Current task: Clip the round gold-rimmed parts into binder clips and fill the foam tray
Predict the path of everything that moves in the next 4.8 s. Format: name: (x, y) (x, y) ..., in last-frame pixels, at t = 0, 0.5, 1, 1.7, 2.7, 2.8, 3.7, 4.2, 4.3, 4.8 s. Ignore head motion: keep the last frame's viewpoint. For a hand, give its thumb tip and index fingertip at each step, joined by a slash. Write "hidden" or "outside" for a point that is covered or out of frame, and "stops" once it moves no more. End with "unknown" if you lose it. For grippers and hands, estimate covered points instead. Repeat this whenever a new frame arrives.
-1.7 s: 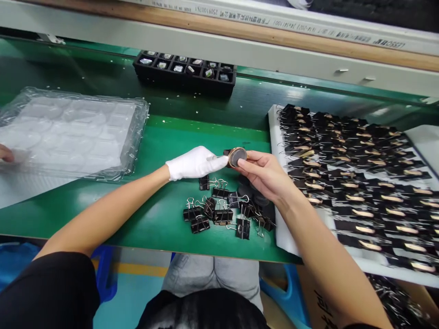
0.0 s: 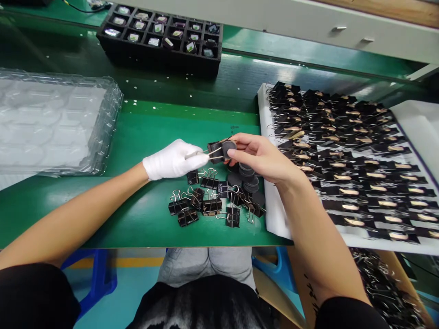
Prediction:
round gold-rimmed part: (228, 149) (249, 129) (228, 149) (224, 149) (244, 140) (241, 141) (246, 166) (241, 170) (242, 164) (220, 138)
black binder clip: (215, 152) (245, 144) (228, 161) (222, 165) (239, 157) (250, 150) (261, 164) (256, 167) (258, 163) (231, 134)
black binder clip: (193, 176) (196, 170) (213, 137) (215, 146) (205, 139) (207, 140) (228, 172) (225, 174) (228, 167) (210, 143)
left hand: (208, 157)/(187, 164) (204, 182)/(208, 175) (207, 134)/(204, 138) (210, 156)/(195, 156) (202, 139)/(182, 156) (203, 142)/(179, 155) (224, 186)/(192, 175) (222, 188)/(193, 175) (223, 181)/(200, 172) (211, 138)/(196, 158)
right hand: (224, 153)/(223, 151) (251, 118)/(238, 127) (229, 137)/(224, 150) (220, 151)/(217, 155) (227, 140)/(236, 141) (223, 149)/(233, 144) (236, 178)/(237, 174) (233, 177)/(233, 175) (234, 167)/(231, 167) (233, 148)/(256, 92)

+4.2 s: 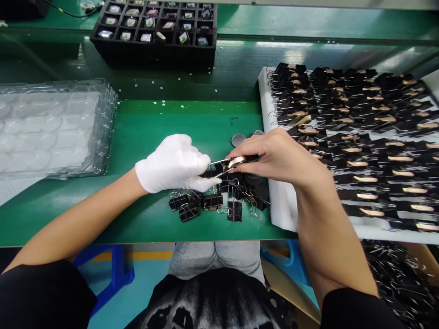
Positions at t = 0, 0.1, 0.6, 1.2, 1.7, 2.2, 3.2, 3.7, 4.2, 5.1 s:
round gold-rimmed part: (237, 162) (238, 156) (206, 130) (204, 141) (207, 137) (222, 136) (338, 191) (347, 194) stops
black binder clip: (252, 158) (254, 153) (221, 124) (219, 139) (220, 137) (233, 137) (347, 192) stops
black binder clip: (222, 167) (224, 160) (204, 137) (202, 146) (202, 145) (207, 139) (302, 182) (307, 184) stops
left hand: (219, 182)/(189, 171) (220, 175)/(197, 167) (203, 131)/(191, 153) (202, 140)/(192, 153) (202, 139)/(196, 152) (187, 115)/(196, 138) (198, 130)/(198, 143) (198, 134)/(199, 139) (202, 148)/(205, 148) (205, 158)/(195, 164)
right hand: (228, 170)/(229, 168) (229, 159)/(227, 160) (228, 139)/(245, 76) (214, 144)/(215, 137) (214, 144)/(214, 138) (222, 141)/(220, 139) (318, 187)/(315, 180) (333, 191)/(317, 168) (214, 165)/(216, 159) (235, 151)/(234, 145)

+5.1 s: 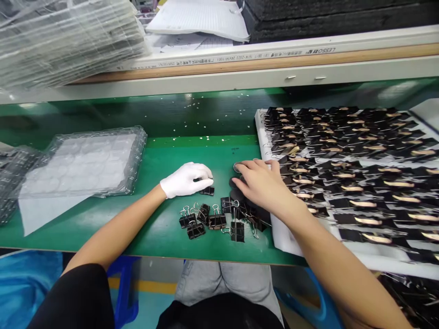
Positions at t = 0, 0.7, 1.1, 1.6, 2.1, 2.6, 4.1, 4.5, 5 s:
left hand: (212, 182)/(204, 187) (212, 180)/(209, 184) (212, 180)/(209, 184) (212, 180)/(209, 184) (212, 180)/(209, 184) (212, 180)/(210, 183) (212, 177)/(211, 179) (212, 178)/(216, 176) (211, 179)/(211, 182)

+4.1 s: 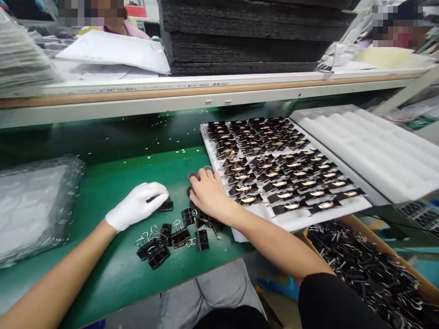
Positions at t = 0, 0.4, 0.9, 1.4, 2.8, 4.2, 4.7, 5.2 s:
right hand: (193, 189)/(194, 183) (187, 191)/(190, 185) (189, 195)/(189, 191) (189, 197)/(189, 191) (190, 200)/(183, 196) stops

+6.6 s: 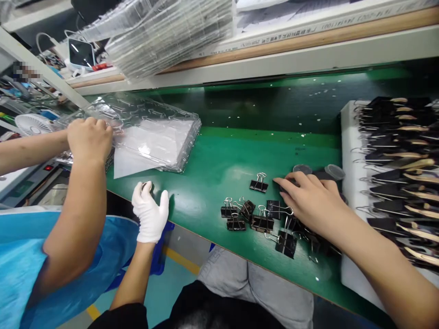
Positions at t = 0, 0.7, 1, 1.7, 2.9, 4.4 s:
round gold-rimmed part: (148, 188) (223, 177) (266, 160) (268, 158) (265, 158) (261, 156)
black binder clip: (259, 186) (259, 186) (259, 186) (259, 186) (259, 186) (279, 157)
left hand: (164, 193)/(149, 183) (225, 181)/(223, 175) (269, 167)/(272, 141) (271, 166)/(277, 143) (269, 162)/(266, 152) (264, 164)/(266, 141)
right hand: (284, 190)/(277, 182) (288, 189)/(281, 170) (285, 186)/(284, 165) (277, 165)/(269, 163) (263, 175)/(267, 177) (285, 123)/(285, 124)

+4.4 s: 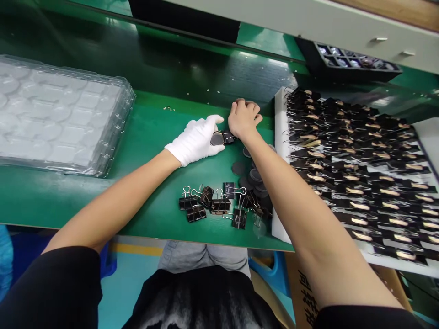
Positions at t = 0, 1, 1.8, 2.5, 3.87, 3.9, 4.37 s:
round gold-rimmed part: (217, 139) (222, 134) (207, 144) hidden (213, 157) (213, 155) (250, 139)
black binder clip: (228, 138) hidden hidden hidden (206, 149) (206, 145) (238, 133)
black binder clip: (229, 190) (229, 190) (235, 147) (238, 161) (279, 149) (279, 150) (266, 144)
dark gray round pad: (217, 139) (222, 134) (207, 144) hidden (214, 156) (213, 154) (251, 138)
left hand: (218, 147)/(219, 122) (223, 147)/(228, 123) (216, 153)/(214, 133) (237, 165)/(217, 166) (216, 131)/(196, 138) (218, 130)/(197, 137) (246, 109)/(220, 126)
right hand: (235, 102)/(234, 103) (260, 78)/(249, 87) (236, 146)/(241, 156) (271, 121)/(240, 138) (308, 98)/(271, 143) (307, 99)/(271, 143) (303, 108)/(265, 140)

